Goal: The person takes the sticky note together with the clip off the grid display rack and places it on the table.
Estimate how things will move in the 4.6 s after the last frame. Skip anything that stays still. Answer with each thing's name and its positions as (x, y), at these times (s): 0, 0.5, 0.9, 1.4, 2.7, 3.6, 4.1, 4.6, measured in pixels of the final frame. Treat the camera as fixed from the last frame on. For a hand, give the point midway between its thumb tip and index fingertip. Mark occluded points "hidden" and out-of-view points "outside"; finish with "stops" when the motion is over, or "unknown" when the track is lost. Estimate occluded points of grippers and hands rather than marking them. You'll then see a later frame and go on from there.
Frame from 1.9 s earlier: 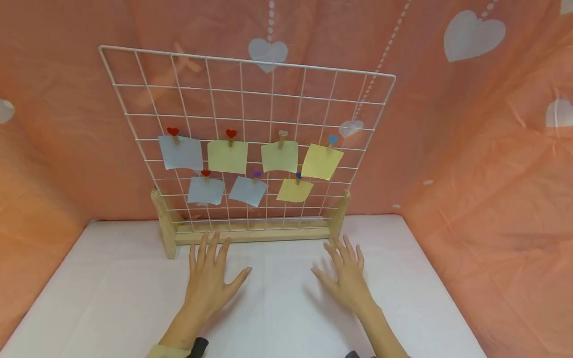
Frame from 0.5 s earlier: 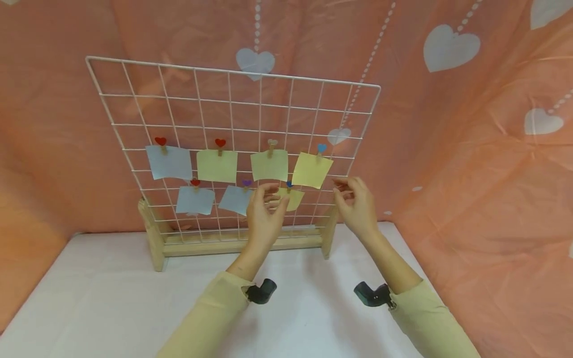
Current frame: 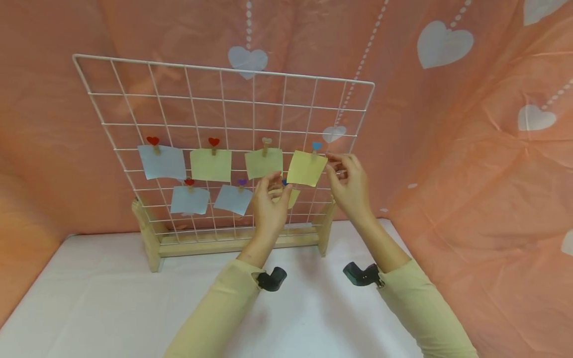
yellow sticky note: (306, 169) (306, 169) (306, 170) (307, 171) (302, 224) (298, 256) (293, 265) (287, 274)
light blue heart clip: (316, 149) (315, 149) (315, 148) (318, 152) (353, 195) (356, 238) (357, 254) (356, 275)
left hand: (284, 178) (288, 175) (289, 178) (290, 176) (283, 229) (278, 261) (275, 270) (270, 277)
right hand: (324, 162) (314, 143) (312, 145) (316, 148) (351, 193) (356, 239) (356, 254) (354, 270)

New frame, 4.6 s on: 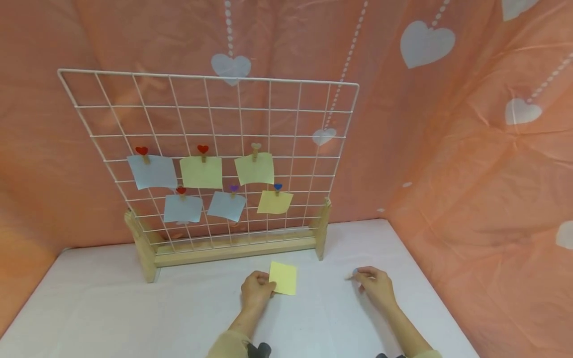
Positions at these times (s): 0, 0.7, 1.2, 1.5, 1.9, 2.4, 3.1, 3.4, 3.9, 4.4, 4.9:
left hand: (267, 283) (265, 282) (257, 255) (254, 233) (254, 223) (255, 213) (259, 206) (261, 207) (263, 209) (262, 209) (261, 213)
right hand: (351, 272) (351, 274) (339, 249) (327, 231) (319, 222) (302, 205) (280, 189) (275, 186) (272, 187) (274, 190) (280, 188)

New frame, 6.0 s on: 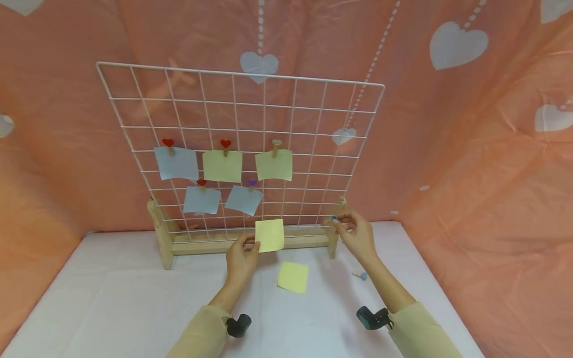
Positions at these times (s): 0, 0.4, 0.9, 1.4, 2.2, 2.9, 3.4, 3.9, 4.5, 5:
yellow sticky note: (269, 236) (265, 248) (262, 265) (262, 272) (259, 274) stops
dark blue heart clip: (333, 219) (343, 235) (354, 262) (357, 284) stops
left hand: (254, 240) (250, 251) (245, 267) (244, 273) (241, 274) (232, 247) (236, 223) (243, 200) (248, 184) (251, 174)
right hand: (331, 220) (341, 236) (353, 262) (360, 280) (362, 288) (344, 254) (327, 227) (314, 206) (301, 183) (293, 167)

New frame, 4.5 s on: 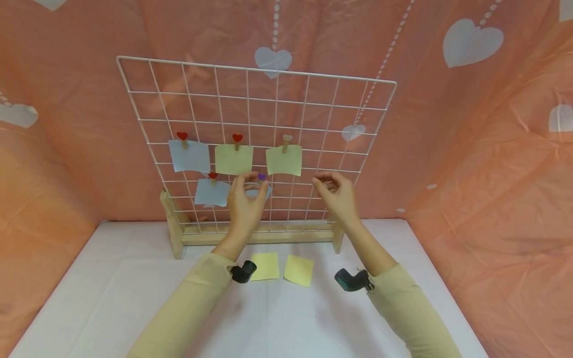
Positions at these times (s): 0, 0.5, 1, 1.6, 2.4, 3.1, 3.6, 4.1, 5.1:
green sticky note: (284, 160) (284, 160) (284, 160) (280, 161) (281, 163) (272, 182) (264, 196) (251, 217) (238, 248)
beige heart clip: (286, 141) (286, 141) (286, 141) (287, 141) (287, 144) (308, 156) (323, 173) (340, 197) (352, 240)
left hand: (258, 178) (261, 169) (265, 164) (268, 166) (267, 166) (255, 186) (247, 201) (234, 221) (222, 251)
right hand: (310, 178) (303, 163) (292, 148) (284, 140) (285, 142) (306, 155) (322, 174) (338, 198) (351, 238)

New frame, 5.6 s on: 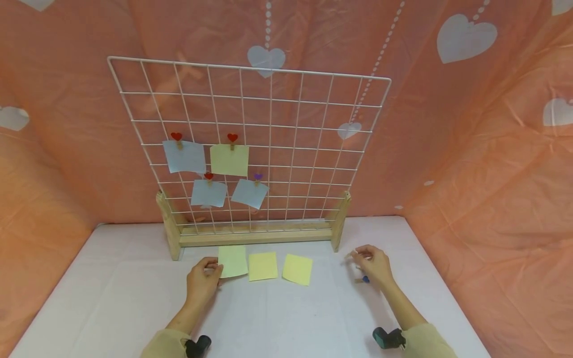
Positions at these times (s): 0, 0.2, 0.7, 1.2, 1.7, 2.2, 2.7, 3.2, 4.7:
left hand: (216, 264) (214, 269) (211, 274) (210, 269) (211, 244) (216, 227) (224, 210) (228, 199) (237, 199)
right hand: (351, 253) (351, 257) (351, 260) (347, 255) (331, 237) (314, 220) (293, 205) (277, 193) (254, 179)

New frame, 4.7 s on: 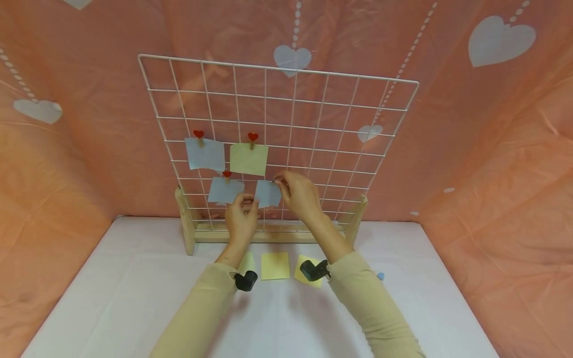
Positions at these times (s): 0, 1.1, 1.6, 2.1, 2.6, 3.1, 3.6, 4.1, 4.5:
blue sticky note: (268, 194) (249, 214) (235, 223) (230, 228) (225, 234) (218, 240) (210, 255) (205, 266) (202, 269)
purple heart clip: (276, 181) (284, 185) (281, 183) (303, 197) (320, 211) (331, 224) (345, 242) (348, 260) (350, 263)
left hand: (253, 198) (232, 218) (219, 229) (212, 234) (207, 241) (201, 247) (192, 260) (187, 271) (186, 274)
right hand: (272, 179) (284, 183) (283, 184) (303, 197) (320, 211) (332, 223) (345, 242) (350, 258) (352, 262)

